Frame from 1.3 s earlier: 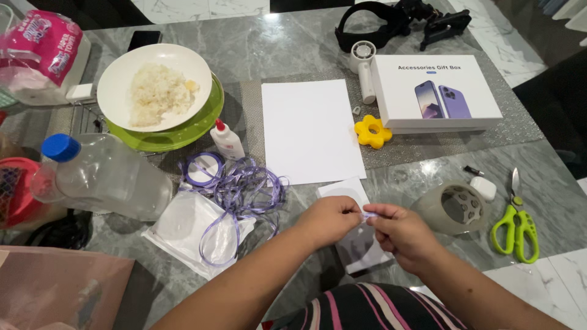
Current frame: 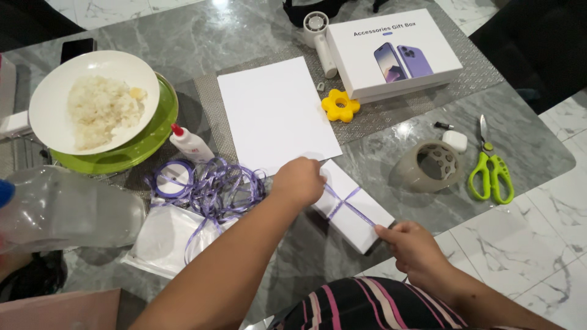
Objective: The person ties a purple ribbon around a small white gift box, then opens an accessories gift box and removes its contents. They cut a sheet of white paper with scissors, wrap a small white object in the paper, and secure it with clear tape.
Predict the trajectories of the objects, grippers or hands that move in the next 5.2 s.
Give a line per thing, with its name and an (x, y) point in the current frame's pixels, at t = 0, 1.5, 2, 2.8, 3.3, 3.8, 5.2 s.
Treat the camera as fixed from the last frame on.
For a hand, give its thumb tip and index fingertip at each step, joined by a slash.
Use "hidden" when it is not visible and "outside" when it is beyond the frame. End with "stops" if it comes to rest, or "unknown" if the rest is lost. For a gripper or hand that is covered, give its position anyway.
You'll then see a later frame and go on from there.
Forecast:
small white gift box: (349, 205) (343, 200) (340, 202) (349, 182) (378, 170) (385, 173) (343, 203)
length of purple ribbon: (343, 202) (343, 198) (340, 199) (350, 175) (373, 167) (380, 172) (341, 197)
left hand: (324, 179)/(316, 176) (314, 181)/(299, 184) (307, 180)/(296, 183) (306, 147)/(305, 156) (302, 145)/(315, 152) (322, 166)/(330, 159) (322, 197)/(324, 193)
right hand: (379, 225)/(392, 233) (390, 211)/(383, 207) (387, 212)/(384, 209) (406, 196)/(405, 192) (435, 171)/(427, 146) (438, 160)/(438, 147) (368, 228)/(348, 229)

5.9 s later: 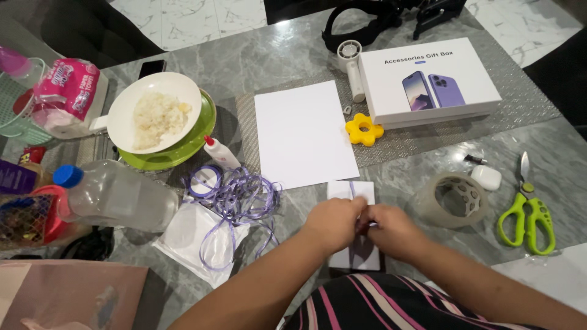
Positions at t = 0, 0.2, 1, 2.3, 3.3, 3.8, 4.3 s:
length of purple ribbon: (359, 224) (356, 221) (347, 224) stops
left hand: (353, 223)/(356, 215) (348, 215)/(348, 194) (340, 223)/(342, 225) (332, 233)/(336, 231) (333, 226)/(342, 210) (335, 229)/(340, 228) (341, 227)/(342, 226)
right hand: (370, 231)/(360, 227) (363, 222)/(364, 224) (350, 225)/(352, 222) (350, 227)/(352, 229) (352, 223)/(357, 224) (352, 227)/(358, 227) (349, 238)/(356, 237)

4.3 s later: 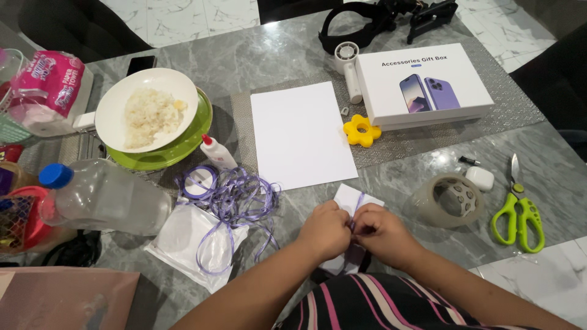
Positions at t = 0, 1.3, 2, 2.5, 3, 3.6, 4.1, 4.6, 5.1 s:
left hand: (346, 227)/(346, 227) (345, 228)/(346, 226) (354, 243)/(358, 237) (352, 245)/(349, 245) (343, 246)/(344, 239) (342, 245)/(348, 231) (343, 234)/(345, 233) (340, 224)/(342, 221) (346, 218)/(347, 218)
right hand: (354, 239)/(361, 237) (356, 235)/(361, 234) (362, 232)/(366, 228) (359, 231)/(365, 228) (357, 230)/(363, 227) (350, 224)/(356, 221) (351, 224)/(354, 221) (350, 215)/(352, 216) (353, 215)/(357, 211)

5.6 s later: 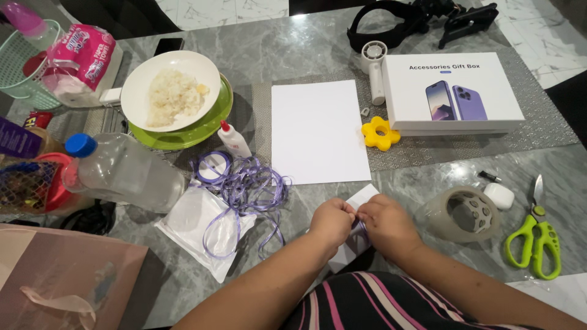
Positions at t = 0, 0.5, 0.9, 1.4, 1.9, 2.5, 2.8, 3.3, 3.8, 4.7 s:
left hand: (354, 214)/(355, 216) (352, 214)/(353, 215) (352, 216)/(353, 216) (356, 221)/(360, 218) (359, 226)/(355, 221) (352, 220)/(355, 219) (351, 220)/(354, 218) (350, 218)/(350, 215) (350, 225)/(348, 221) (353, 229)/(353, 236)
right hand: (364, 215)/(360, 216) (361, 226)/(359, 218) (363, 224)/(365, 221) (365, 224)/(364, 221) (366, 238)/(363, 222) (362, 227)/(363, 224) (365, 229)/(361, 227) (366, 236)/(365, 232) (364, 228)/(363, 228) (360, 242)/(360, 238)

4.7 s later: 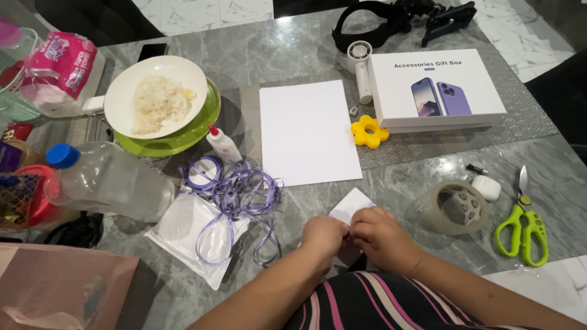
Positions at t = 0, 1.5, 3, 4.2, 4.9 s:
small white gift box: (347, 229) (345, 214) (348, 208) (343, 218) (351, 229)
length of purple ribbon: (349, 230) (342, 211) (356, 205) (346, 214) (357, 225)
strip of clear tape: (528, 271) (528, 271) (528, 271) (373, 189) (356, 220)
left hand: (347, 229)/(348, 236) (335, 203)/(335, 203) (338, 195)/(352, 201) (337, 215)/(341, 209) (357, 230)/(355, 225)
right hand: (355, 243)/(355, 238) (400, 194)/(403, 187) (367, 218)/(364, 186) (366, 198)/(363, 190) (360, 227)/(356, 214)

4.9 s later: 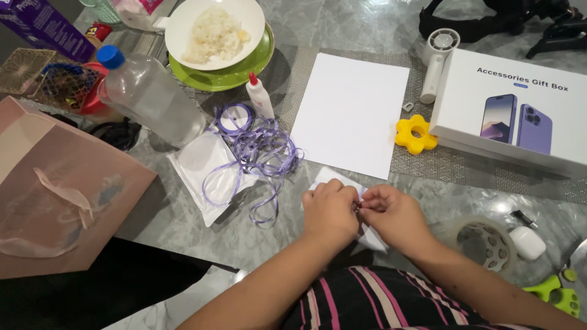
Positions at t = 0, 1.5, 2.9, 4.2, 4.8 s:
small white gift box: (350, 210) (352, 210) (384, 187) (372, 172) (371, 162)
length of purple ribbon: (358, 208) (355, 214) (396, 186) (379, 173) (378, 163)
left hand: (354, 212)/(354, 206) (346, 210)/(347, 199) (356, 170)/(366, 162) (357, 160)/(363, 153) (347, 146)/(358, 144)
right hand: (361, 213)/(362, 199) (363, 229)/(363, 226) (419, 187)/(414, 152) (400, 175)/(387, 159) (404, 165)/(386, 147)

